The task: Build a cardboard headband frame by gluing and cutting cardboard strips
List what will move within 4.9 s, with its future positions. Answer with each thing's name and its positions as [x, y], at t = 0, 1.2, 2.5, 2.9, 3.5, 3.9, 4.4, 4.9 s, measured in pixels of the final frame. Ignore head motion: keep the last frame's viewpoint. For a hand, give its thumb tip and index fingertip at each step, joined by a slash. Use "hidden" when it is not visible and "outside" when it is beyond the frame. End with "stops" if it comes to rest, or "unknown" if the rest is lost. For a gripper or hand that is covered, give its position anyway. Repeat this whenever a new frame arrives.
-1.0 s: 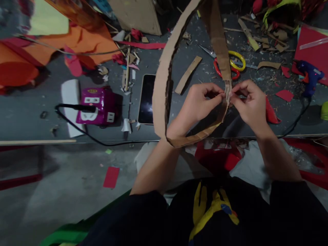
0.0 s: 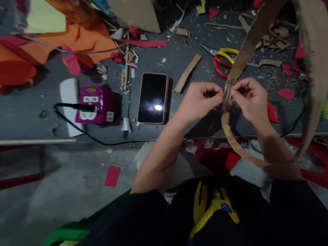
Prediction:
brown cardboard strip loop: [234, 74] [232, 73] [236, 74] [242, 73] [231, 74] [224, 71] [224, 72] [217, 68]
left hand: [221, 97]/[222, 101] [224, 100]/[228, 97] [223, 106]/[226, 105] [220, 102]/[222, 103] [225, 94]/[227, 97] [221, 90]/[218, 92] [221, 90]/[218, 93] [222, 84]/[214, 90]

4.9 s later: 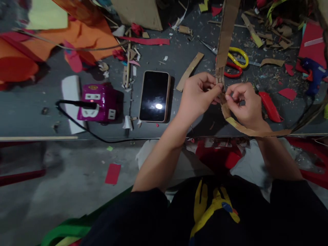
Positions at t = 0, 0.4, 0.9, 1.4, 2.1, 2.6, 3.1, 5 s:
left hand: [224, 83]/[216, 89] [225, 84]/[218, 89] [227, 82]/[218, 88] [228, 85]/[219, 89] [222, 82]/[215, 87] [227, 83]/[217, 87] [224, 81]/[215, 86] [222, 75]/[217, 81]
right hand: [226, 97]/[229, 101] [228, 100]/[236, 101] [227, 97]/[222, 95] [231, 95]/[234, 102] [225, 100]/[219, 91] [228, 101]/[225, 101] [225, 101]/[227, 100] [229, 89]/[227, 88]

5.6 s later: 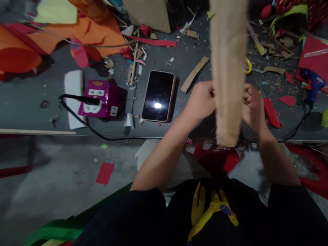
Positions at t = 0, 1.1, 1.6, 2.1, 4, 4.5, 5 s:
brown cardboard strip loop: [229, 72] [231, 68] [227, 73] [228, 73] [230, 67] [233, 64] [234, 64]
left hand: [228, 93]/[226, 97] [229, 94]/[230, 94] [228, 94]/[233, 97] [226, 96]/[227, 95] [229, 92]/[225, 99] [225, 87]/[225, 91] [229, 92]/[231, 91]

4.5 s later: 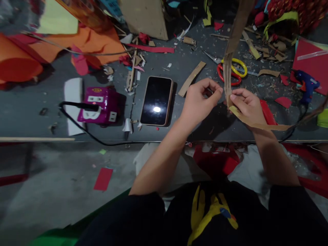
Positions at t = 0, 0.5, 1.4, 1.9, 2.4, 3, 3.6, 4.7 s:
brown cardboard strip loop: [228, 68] [229, 69] [229, 72] [228, 70] [238, 71] [252, 71] [235, 71] [221, 74]
small brown cardboard scrap: hidden hidden hidden hidden hidden [237, 121] hidden [217, 78]
left hand: [221, 90]/[221, 94] [225, 95]/[227, 94] [228, 98]/[224, 101] [233, 104]/[223, 108] [238, 113]/[221, 115] [233, 118]/[218, 115] [225, 89]/[220, 88] [232, 95]/[226, 100]
right hand: [228, 94]/[228, 96] [225, 96]/[230, 96] [228, 100]/[227, 93] [231, 99]/[226, 90] [238, 94]/[230, 88] [250, 82]/[246, 79] [235, 92]/[229, 86] [225, 102]/[222, 89]

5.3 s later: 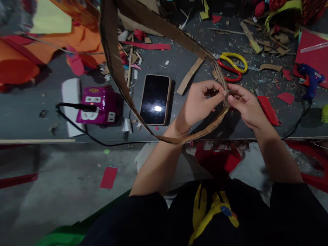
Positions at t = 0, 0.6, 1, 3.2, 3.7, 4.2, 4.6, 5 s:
brown cardboard strip loop: [219, 72] [232, 68] [226, 66] [243, 72] [242, 72] [233, 72] [231, 73] [228, 72]
left hand: [231, 92]/[224, 98] [221, 79]/[214, 87] [227, 92]/[226, 91] [214, 83]/[216, 85] [227, 93]/[224, 99] [222, 99]/[222, 102] [220, 97]/[221, 100] [227, 105]/[231, 104]
right hand: [226, 96]/[221, 87] [230, 88]/[226, 84] unknown

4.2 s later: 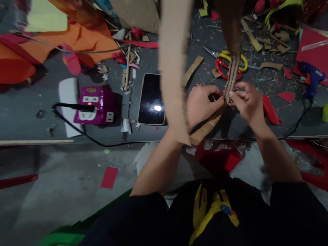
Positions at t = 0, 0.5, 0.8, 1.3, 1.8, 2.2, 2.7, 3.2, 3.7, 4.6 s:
brown cardboard strip loop: [233, 70] [232, 72] [228, 71] [229, 71] [232, 69] [232, 70] [225, 71] [222, 72] [227, 70] [230, 61]
left hand: [222, 98]/[222, 101] [220, 97]/[221, 99] [227, 105]/[231, 103] [231, 100]/[230, 103] [228, 97]/[227, 103] [232, 94]/[231, 100] [230, 95]/[229, 101] [229, 96]/[228, 104] [237, 94]/[233, 99] [224, 83]/[218, 100]
right hand: [227, 91]/[231, 89] [227, 91]/[231, 89] [228, 90]/[233, 89] [236, 83]/[224, 95] [229, 96]/[221, 99] [237, 92]/[220, 89] [233, 94]/[218, 91] [232, 95]/[217, 92] [235, 93]/[219, 87] [236, 92]/[219, 84]

